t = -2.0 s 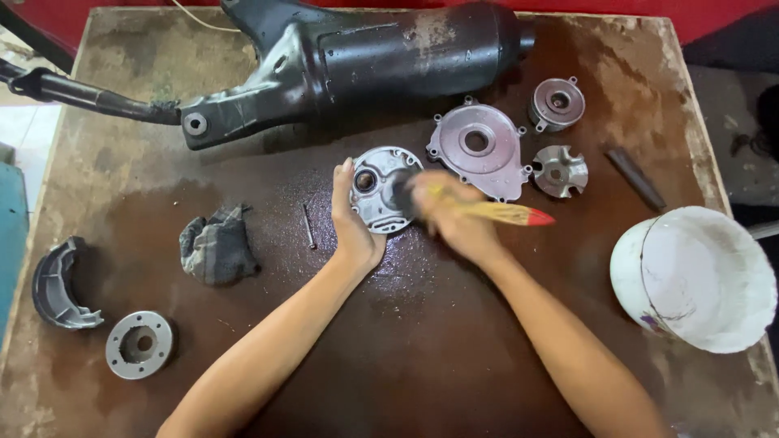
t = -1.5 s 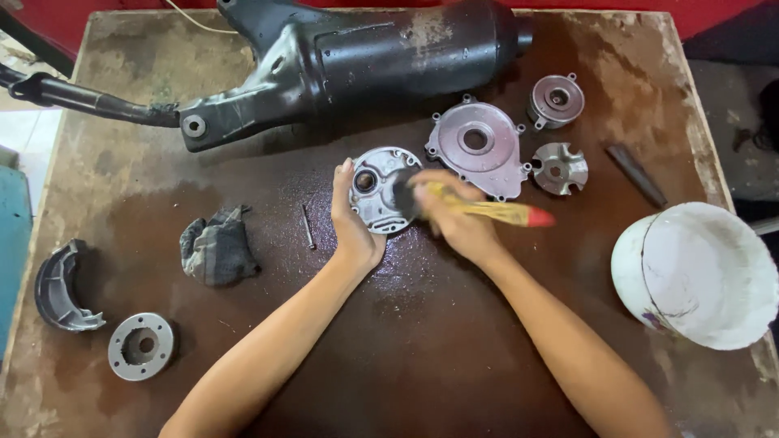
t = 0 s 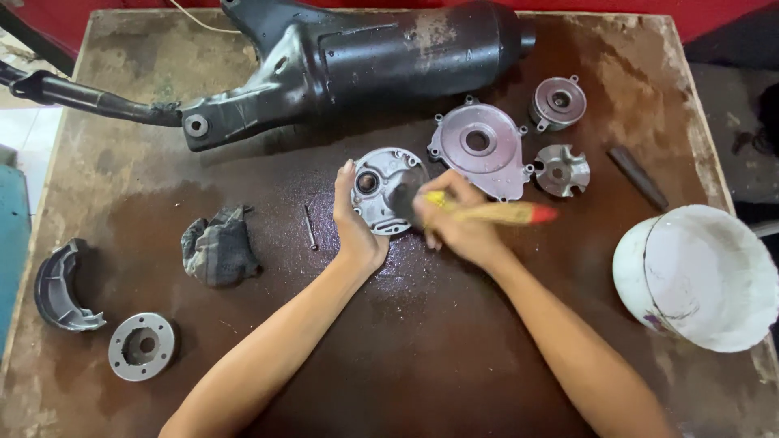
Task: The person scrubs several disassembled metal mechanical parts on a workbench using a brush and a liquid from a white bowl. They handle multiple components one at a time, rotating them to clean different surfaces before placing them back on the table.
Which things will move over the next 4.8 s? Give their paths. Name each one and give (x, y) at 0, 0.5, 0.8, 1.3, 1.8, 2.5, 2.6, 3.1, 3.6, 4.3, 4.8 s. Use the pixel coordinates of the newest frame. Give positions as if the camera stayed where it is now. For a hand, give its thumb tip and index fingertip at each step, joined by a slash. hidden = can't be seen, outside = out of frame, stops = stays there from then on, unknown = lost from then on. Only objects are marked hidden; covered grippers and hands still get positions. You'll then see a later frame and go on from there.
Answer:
yellow paintbrush with red tip: (475, 212) (463, 227) (468, 212) (461, 228) (461, 231) (476, 213) (463, 231) (464, 231) (476, 217) (483, 201) (478, 206)
left hand: (345, 167)/(371, 161) (344, 167)/(375, 161) (341, 167)/(377, 161) (344, 167)/(368, 160) (345, 167)/(372, 165) (344, 166)/(374, 161) (345, 165)/(373, 162) (348, 169)/(373, 164) (346, 168)/(368, 162) (350, 168)/(386, 166) (346, 168)/(377, 163)
right hand: (417, 205)/(425, 197) (411, 219)/(416, 207) (415, 209)/(421, 198) (408, 219)/(415, 208) (409, 222)/(416, 210) (430, 189)/(438, 183) (407, 223)/(414, 213) (413, 215)/(421, 206) (425, 200)/(432, 193) (431, 185)/(435, 182) (424, 203)/(429, 195)

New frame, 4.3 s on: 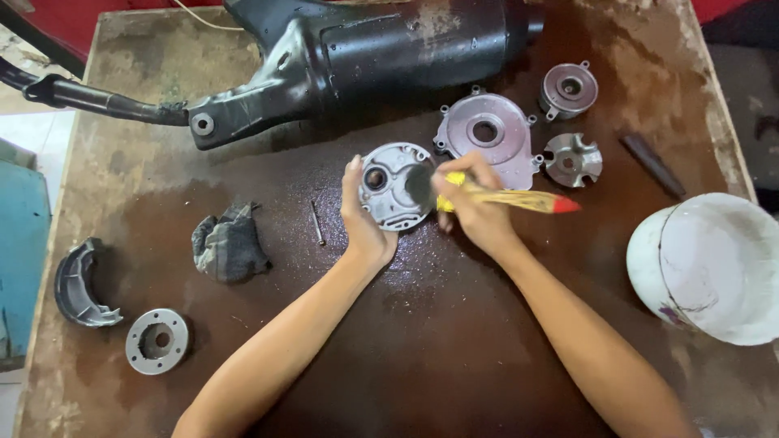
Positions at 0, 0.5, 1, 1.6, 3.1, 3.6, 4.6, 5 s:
round silver metal cover with off-center hole: (397, 186) (395, 187) (396, 188) (396, 186) (402, 189) (418, 193) (417, 189) (414, 188)
yellow paintbrush with red tip: (489, 196) (484, 200) (479, 212) (487, 200) (467, 224) (470, 225) (481, 218) (473, 217)
left hand: (354, 164)/(390, 162) (350, 164)/(382, 159) (353, 163)/(384, 157) (353, 161)/(384, 157) (358, 163)/(375, 153) (386, 167)/(386, 179) (387, 166)/(384, 179) (377, 163)/(381, 177)
right hand: (436, 180)/(440, 176) (429, 198)/(434, 190) (421, 208)/(425, 199) (435, 184)/(436, 180) (414, 209)/(416, 195) (411, 206)/(416, 194) (429, 187)/(432, 181) (414, 204)/(414, 198)

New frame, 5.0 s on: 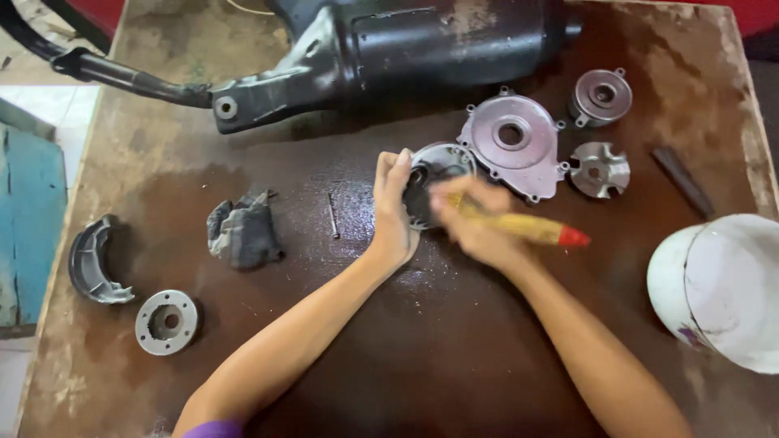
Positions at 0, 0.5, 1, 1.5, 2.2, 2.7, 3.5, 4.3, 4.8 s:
round silver metal cover with off-center hole: (438, 185) (436, 184) (427, 182) (427, 181) (439, 179) (437, 178) (426, 178) stops
yellow paintbrush with red tip: (497, 219) (502, 216) (503, 218) (504, 207) outside (667, 251) (491, 234) (508, 211) (509, 215)
left hand: (402, 158)/(404, 172) (400, 159)/(399, 171) (390, 151)/(395, 167) (382, 150)/(411, 146) (386, 149)/(438, 138) (388, 146)/(435, 142) (384, 152)/(397, 149) stops
right hand: (436, 202)/(436, 195) (445, 200)/(443, 193) (446, 198)/(445, 195) (450, 186)/(448, 190) outside (568, 214)/(578, 207) (453, 191)/(462, 185) stops

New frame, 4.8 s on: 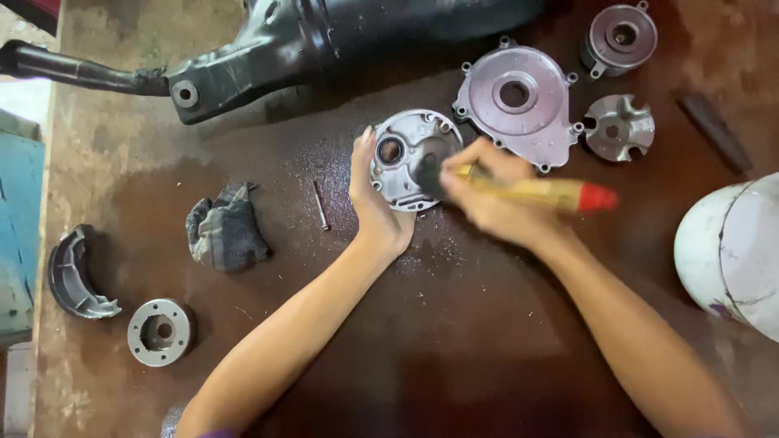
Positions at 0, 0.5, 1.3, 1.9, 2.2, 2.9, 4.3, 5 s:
round silver metal cover with off-center hole: (414, 159) (412, 161) (420, 160) (418, 160) (421, 159) (420, 158) (417, 181) (405, 175)
yellow paintbrush with red tip: (512, 190) (505, 194) (495, 200) (511, 176) (512, 175) (495, 203) (484, 196) (471, 188)
left hand: (366, 135)/(381, 126) (360, 133)/(385, 124) (368, 134)/(383, 133) (378, 140)/(388, 140) (380, 136)/(388, 143) (375, 131)/(389, 134) (407, 135)/(402, 130) outside
right hand: (448, 168)/(454, 159) (437, 161)/(445, 154) (431, 170)/(431, 161) (438, 156)/(438, 139) (437, 159)/(438, 143) (436, 169)/(434, 160) (431, 180)/(429, 171) (428, 184)/(425, 180)

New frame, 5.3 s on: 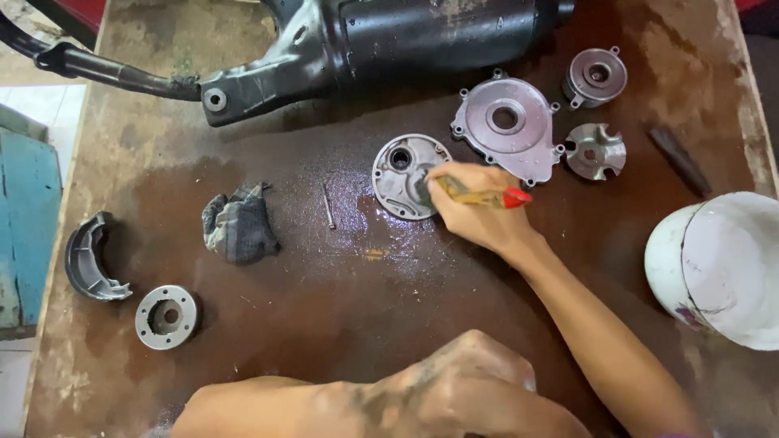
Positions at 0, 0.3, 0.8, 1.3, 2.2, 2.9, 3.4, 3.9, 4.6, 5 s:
round silver metal cover with off-center hole: (413, 176) (413, 176) (416, 171) (437, 146) (437, 160) (431, 157) stops
yellow paintbrush with red tip: (469, 196) (488, 185) (496, 188) (513, 192) (499, 206) (516, 190) (517, 187) (519, 179) (510, 193) (510, 193)
right hand: (433, 186)/(430, 182) (435, 183)/(437, 176) (446, 173)/(443, 164) (458, 161)/(459, 146) (458, 162)/(464, 155) (463, 159)/(465, 156) (460, 163)/(460, 156) stops

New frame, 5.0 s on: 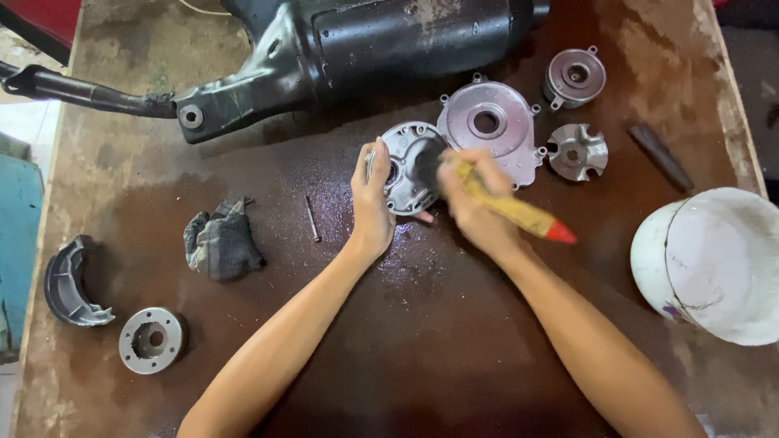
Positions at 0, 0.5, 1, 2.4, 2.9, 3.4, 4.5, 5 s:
yellow paintbrush with red tip: (492, 201) (501, 194) (500, 186) (494, 201) (498, 192) stops
left hand: (377, 150)/(392, 156) (378, 148)/(393, 151) (376, 148)/(390, 153) (379, 148)/(389, 154) (378, 147)/(386, 156) (376, 151)/(379, 160) (367, 149)/(382, 144) (363, 153)/(368, 139)

